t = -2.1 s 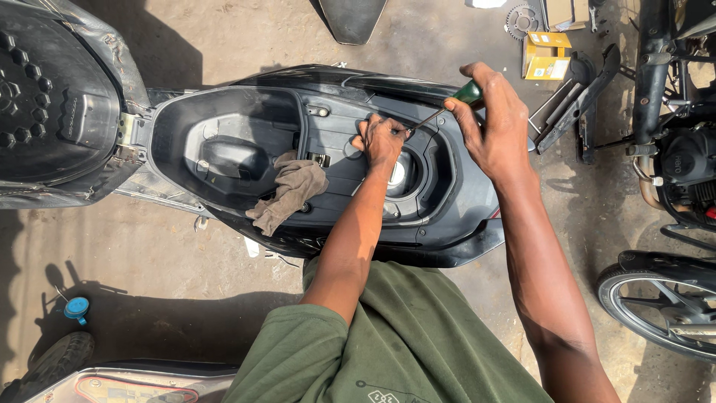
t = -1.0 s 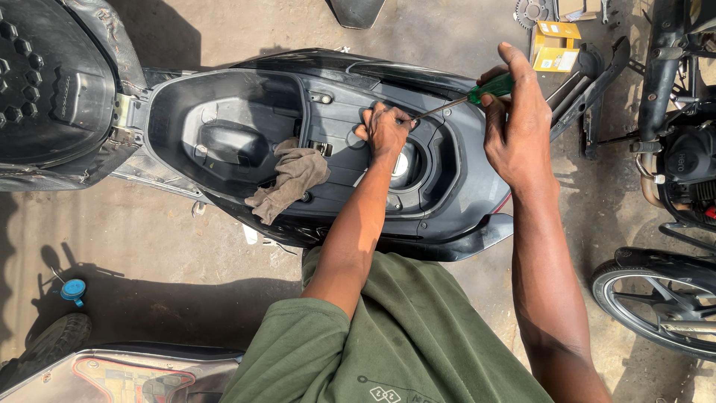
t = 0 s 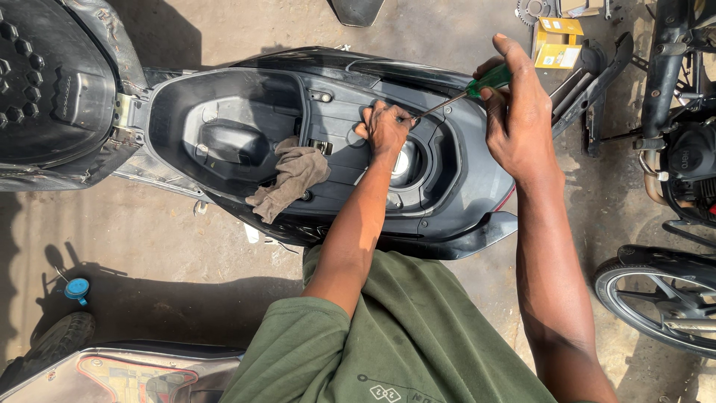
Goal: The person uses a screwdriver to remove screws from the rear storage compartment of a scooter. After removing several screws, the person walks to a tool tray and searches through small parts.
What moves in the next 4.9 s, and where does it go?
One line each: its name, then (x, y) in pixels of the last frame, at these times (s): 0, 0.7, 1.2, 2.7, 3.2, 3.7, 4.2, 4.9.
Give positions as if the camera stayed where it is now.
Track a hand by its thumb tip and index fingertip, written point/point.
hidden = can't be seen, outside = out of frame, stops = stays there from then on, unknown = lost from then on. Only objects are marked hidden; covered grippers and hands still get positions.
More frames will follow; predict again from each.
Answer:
right hand: (489, 88)/(503, 42) (484, 77)/(503, 39) (469, 76)/(485, 50) (489, 81)/(498, 50) (487, 84)/(492, 49) (480, 74)/(483, 44) (474, 77)/(480, 49) (473, 58)/(504, 28)

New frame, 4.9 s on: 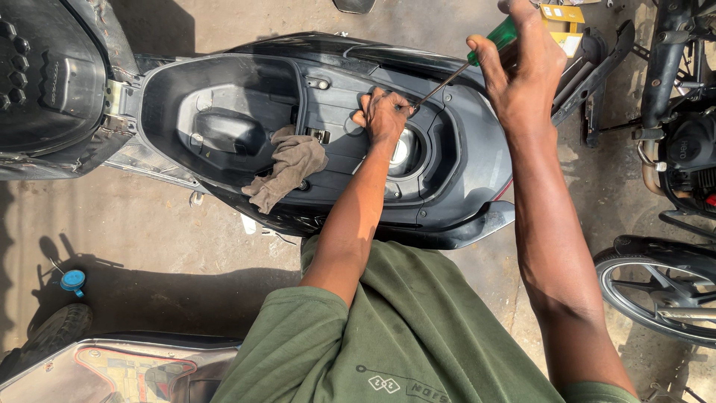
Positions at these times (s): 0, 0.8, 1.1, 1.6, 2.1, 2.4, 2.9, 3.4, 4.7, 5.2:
long green-handled screwdriver: (465, 66) (462, 70) (462, 68) (455, 72) (457, 72) (442, 77) (447, 85) (452, 77) (453, 89) (442, 63)
left hand: (415, 107)/(409, 107) (421, 111)/(421, 98) (425, 126)/(419, 103) (422, 133)/(415, 107) (422, 135)/(416, 106) (421, 133)/(415, 105) (420, 133)/(415, 106) (396, 116)/(395, 86) (396, 111)/(395, 84) (396, 110)/(395, 84)
right hand: (474, 36)/(507, 2) (461, 42)/(492, 15) (467, 50)/(485, 16) (456, 34)/(482, 17) (461, 36)/(490, 9) (451, 51)/(459, 17) (466, 68)/(469, 52) (465, 74)/(489, 74) (470, 98)/(473, 91) (466, 69)/(467, 67)

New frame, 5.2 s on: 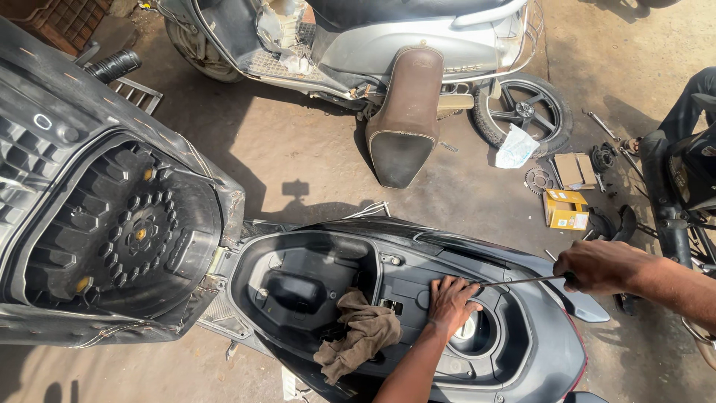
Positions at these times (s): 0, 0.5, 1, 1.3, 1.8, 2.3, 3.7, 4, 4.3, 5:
long green-handled screwdriver: (537, 279) (533, 274) (537, 283) (538, 281) (526, 270) (538, 278) (538, 276) (534, 285) (570, 307) (659, 350)
left hand: (484, 306)/(480, 282) (485, 305)/(480, 283) (482, 304)/(478, 282) (484, 307)/(479, 283) (487, 310)/(483, 285) (488, 310)/(482, 284) (484, 304)/(480, 282) (487, 310)/(483, 285) (495, 311)/(495, 294) (509, 299)/(494, 296)
right hand: (565, 289)/(561, 284) (575, 280)/(577, 274) (559, 283)/(562, 285) (569, 286)/(573, 284) (551, 262)/(553, 264) (575, 278)/(560, 267) (565, 278)/(572, 274) (541, 259)/(549, 246) (633, 265)/(614, 254) (715, 345)/(687, 345)

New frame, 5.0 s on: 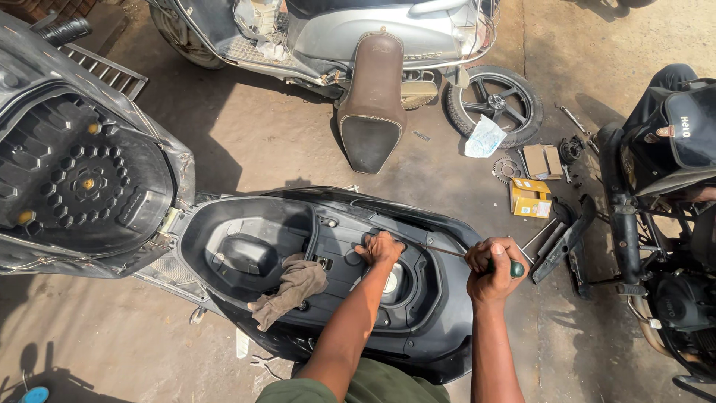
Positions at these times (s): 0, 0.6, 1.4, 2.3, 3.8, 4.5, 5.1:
long green-handled screwdriver: (463, 256) (466, 249) (456, 248) (454, 237) (454, 238) (449, 238) (427, 223)
right hand: (498, 248)/(486, 253) (500, 242)/(487, 245) (495, 237)/(482, 239) (488, 225)/(475, 228) (485, 223)/(474, 227) (478, 228)/(465, 235) (441, 208)/(437, 220)

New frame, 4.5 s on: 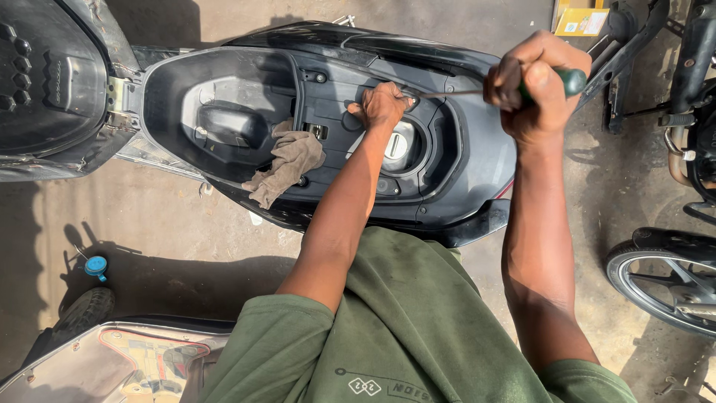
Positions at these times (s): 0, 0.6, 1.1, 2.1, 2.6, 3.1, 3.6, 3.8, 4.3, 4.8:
long green-handled screwdriver: (488, 91) (453, 68) (460, 64) (457, 69) (490, 60) (496, 54) (465, 74) (466, 69) (450, 72) (445, 52)
left hand: (415, 102)/(402, 100) (414, 97)/(399, 92) (415, 97)/(401, 94) (410, 50)/(410, 51) (528, 51)/(535, 41) (540, 45)/(531, 44) (490, 39)/(493, 52) (505, 24)/(496, 52) (484, 38)/(486, 40) (461, 33)/(464, 45)
right hand: (540, 73)/(511, 84) (481, 40)/(468, 61) (499, 27)/(479, 52) (475, 46)/(473, 63) (472, 63)/(487, 45) (429, 92)/(434, 68) (426, 89)/(433, 80) (427, 88)/(433, 85) (418, 90)/(422, 81) (422, 92)/(423, 87)

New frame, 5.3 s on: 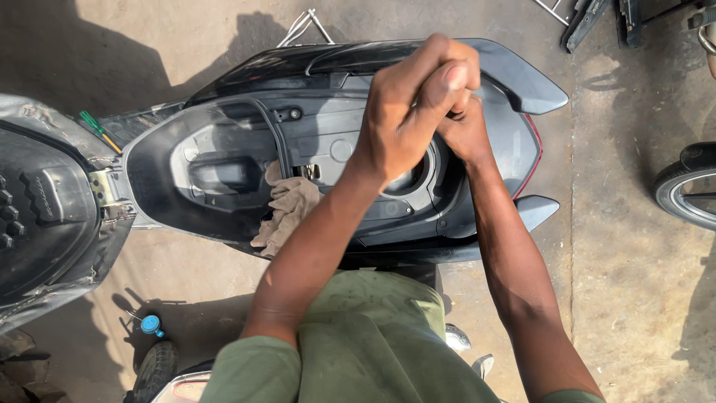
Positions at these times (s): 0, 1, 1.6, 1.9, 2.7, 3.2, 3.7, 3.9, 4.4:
long green-handled screwdriver: (445, 85) (468, 102) (456, 108) (442, 66) (433, 102) (421, 86) (421, 93) (432, 94) (419, 97)
left hand: (464, 91)/(445, 123) (505, 106)/(496, 112) (482, 123)/(447, 144) (438, 38)/(453, 53) (395, 111)/(395, 105) (385, 130)/(375, 110) (384, 130)/(376, 111) stops
right hand: (419, 104)/(424, 96) (460, 90)/(452, 87) (452, 94)/(448, 88) (452, 86)/(442, 84) (478, 106)/(472, 86) (463, 84)/(439, 71) (439, 91)/(448, 84) (453, 87)/(479, 86) (431, 87)/(437, 74)

